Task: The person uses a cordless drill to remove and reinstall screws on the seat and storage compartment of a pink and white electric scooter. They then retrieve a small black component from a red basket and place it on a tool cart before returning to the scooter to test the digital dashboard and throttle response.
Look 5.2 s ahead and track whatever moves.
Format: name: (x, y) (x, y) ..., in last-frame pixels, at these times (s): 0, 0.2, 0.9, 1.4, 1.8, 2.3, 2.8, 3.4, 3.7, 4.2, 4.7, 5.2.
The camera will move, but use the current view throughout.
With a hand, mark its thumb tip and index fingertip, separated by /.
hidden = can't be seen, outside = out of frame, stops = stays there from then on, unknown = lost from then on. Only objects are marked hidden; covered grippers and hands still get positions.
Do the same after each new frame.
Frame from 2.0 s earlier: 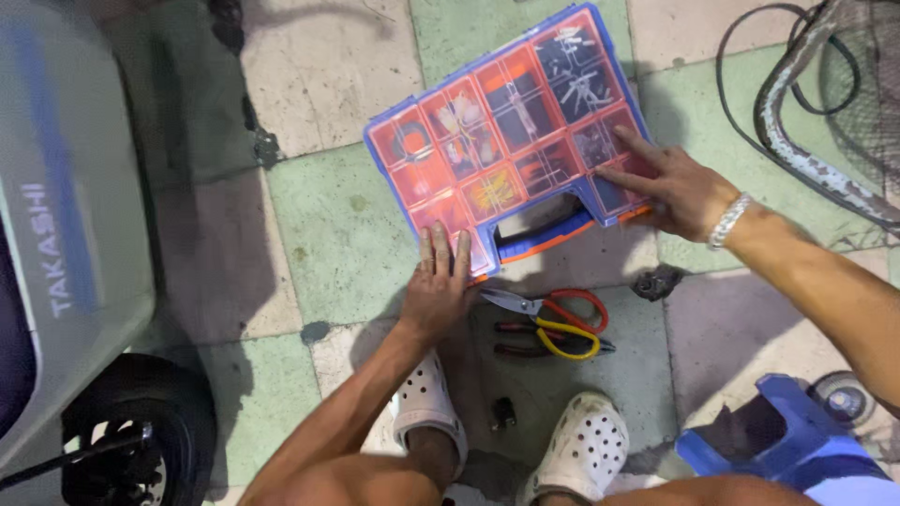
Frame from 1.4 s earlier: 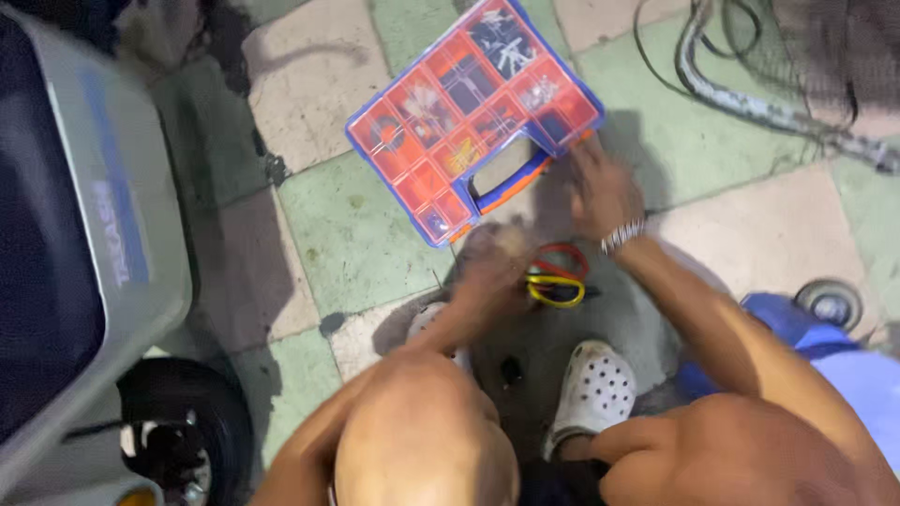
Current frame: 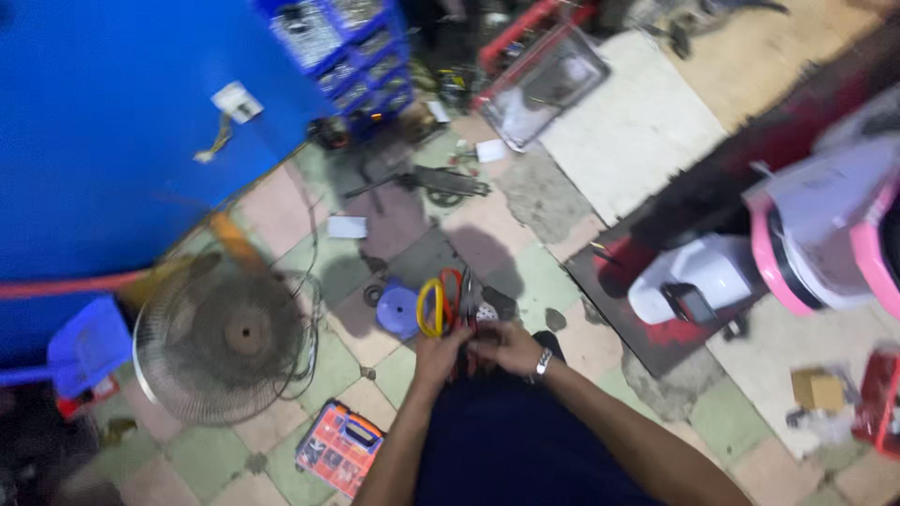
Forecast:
scissors with yellow and orange handles: (440, 312) (502, 250) outside outside outside outside outside outside hidden hidden hidden hidden
red and black handled pliers: (467, 309) (530, 248) outside outside outside outside outside outside hidden hidden hidden hidden
left hand: (470, 331)/(461, 315) (524, 275)/(519, 261) outside outside outside outside outside outside outside outside outside outside
right hand: (476, 348)/(469, 339) (530, 291)/(519, 283) outside outside outside outside outside outside outside (872, 179)/(863, 184) (891, 426)/(878, 426) outside

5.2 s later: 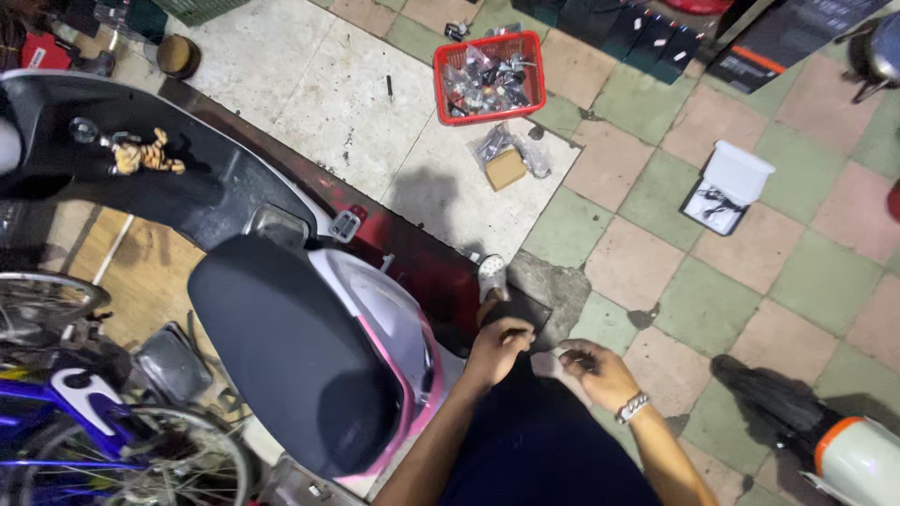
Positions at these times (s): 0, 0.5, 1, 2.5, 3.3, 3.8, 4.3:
small brown cardboard box: (505, 169) (505, 169) (518, 165) (482, 89) (478, 95) stops
crumpled bubble wrap: (534, 156) (534, 156) (533, 148) (519, 67) stops
clear plastic bag of parts: (494, 143) (494, 143) (494, 143) (484, 163) (499, 75) stops
clear plastic bag of dark parts with red label: (503, 29) hidden hidden hidden hidden hidden outside
left hand: (529, 339)/(532, 330) (507, 160)/(504, 161) (523, 174)/(515, 149) (486, 99)/(484, 79) (447, 53)/(442, 48) unknown
right hand: (568, 362)/(564, 346) (554, 159)/(554, 163) (535, 170)/(547, 151) (496, 142)/(508, 154) (499, 74)/(516, 82) unknown

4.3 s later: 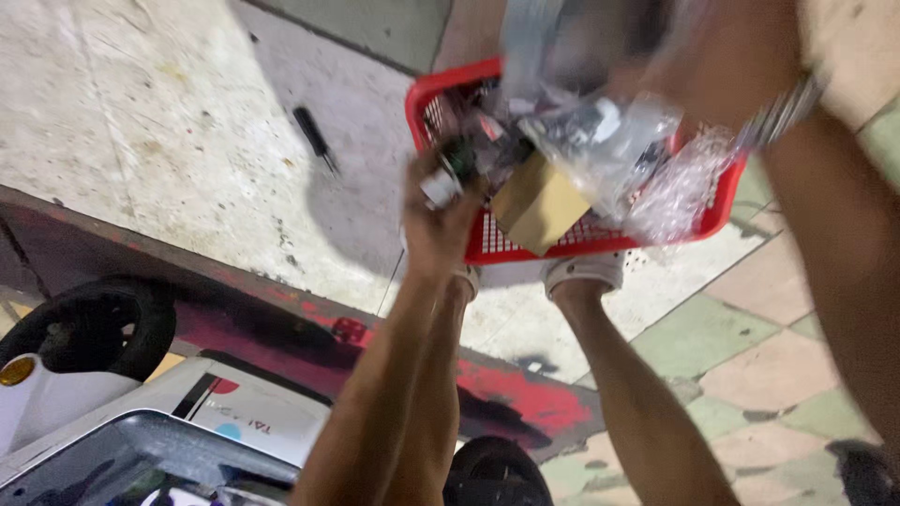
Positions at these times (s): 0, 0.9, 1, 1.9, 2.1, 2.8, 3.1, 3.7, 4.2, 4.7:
red plastic basket: (574, 157) (559, 193) (530, 250) hidden hidden hidden hidden hidden hidden hidden
small brown cardboard box: (540, 204) (535, 272) (509, 333) hidden hidden hidden hidden hidden hidden hidden
crumpled bubble wrap: (683, 190) (673, 266) (669, 335) hidden hidden hidden hidden hidden hidden hidden
clear plastic bag of parts: (598, 141) (564, 168) (542, 218) hidden hidden hidden hidden hidden hidden hidden
clear plastic bag of dark parts with red label: (584, 45) (455, 226) (411, 279) hidden hidden hidden hidden hidden hidden hidden
left hand: (475, 185)/(443, 140) (414, 262)/(388, 246) (370, 327)/(345, 309) unknown
right hand: (586, 129)/(580, 16) (754, 183)/(737, 180) (787, 227)/(764, 213) unknown

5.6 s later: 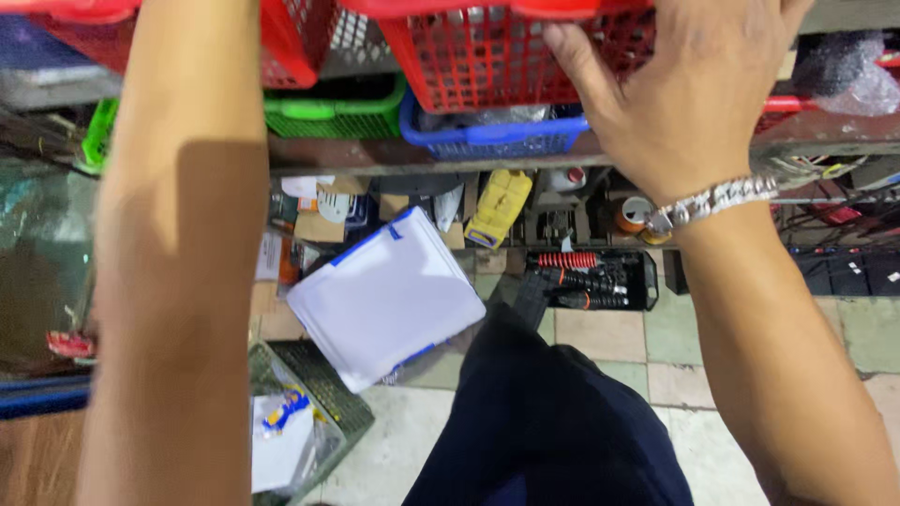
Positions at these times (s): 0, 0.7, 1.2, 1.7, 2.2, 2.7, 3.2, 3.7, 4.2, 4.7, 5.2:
red plastic basket: (499, 49) outside outside hidden hidden hidden hidden hidden hidden hidden hidden
black-handled screwdriver: hidden hidden hidden hidden (598, 450) (598, 450) (598, 450) (594, 462) (621, 480) outside outside
left hand: outside outside outside (403, 50)/(396, 34) outside/(438, 501) outside (595, 503)/(591, 492) (596, 462)/(602, 455) (633, 500)/(638, 487) outside outside
right hand: (585, 66)/outside (557, 24)/outside (549, 19)/outside (545, 40)/(593, 2) (519, 498)/(527, 475) outside outside (626, 499)/(628, 500) outside outside outside

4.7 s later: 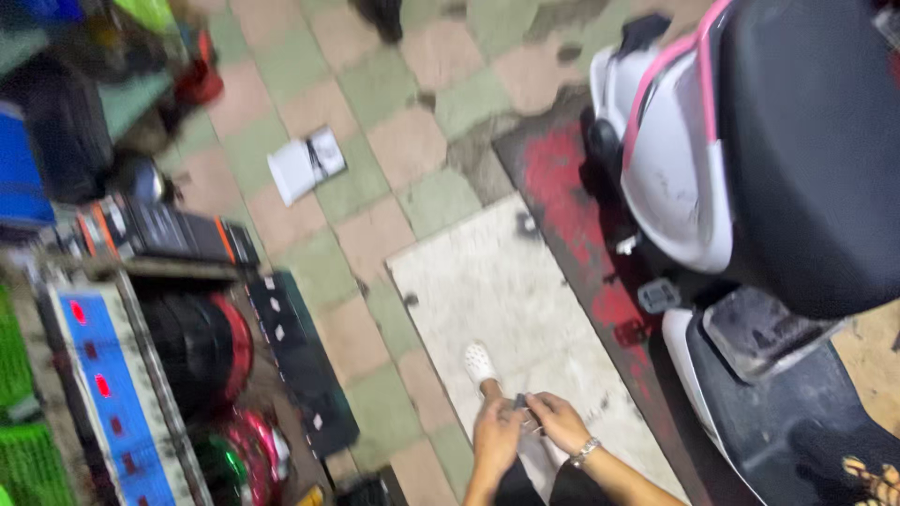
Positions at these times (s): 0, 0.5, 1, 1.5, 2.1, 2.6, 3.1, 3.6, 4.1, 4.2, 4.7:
black-handled screwdriver: (522, 408) (509, 226) outside outside outside outside outside hidden hidden hidden hidden
left hand: (521, 406)/(511, 400) (512, 222)/(480, 233) outside outside outside outside outside outside outside outside outside
right hand: (531, 396)/(528, 403) (516, 214)/(511, 227) outside outside outside outside outside outside outside outside outside

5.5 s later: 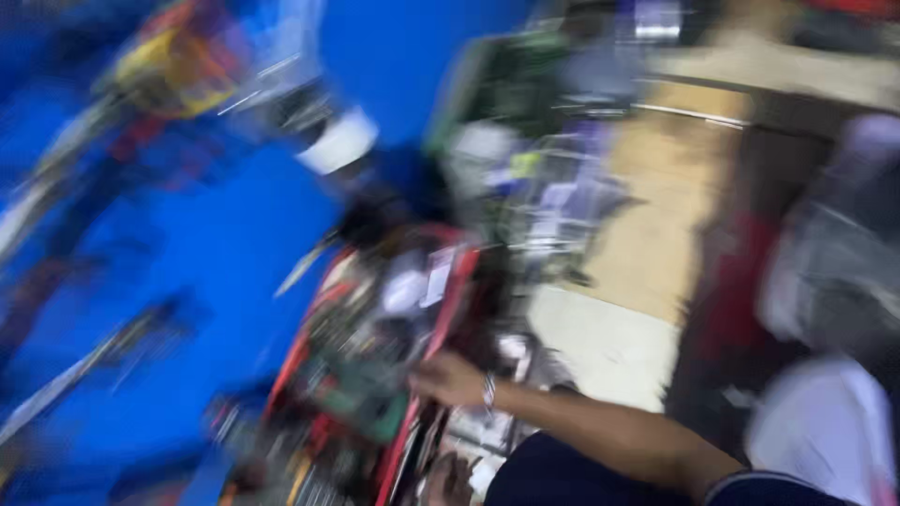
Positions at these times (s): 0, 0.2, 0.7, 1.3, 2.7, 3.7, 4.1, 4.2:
left hand: (453, 440)/(465, 434) (526, 406)/(537, 407) (851, 238)/(845, 244) outside outside outside outside outside
right hand: (417, 370)/(416, 368) (581, 359)/(576, 348) (802, 327)/(796, 322) outside outside outside stops

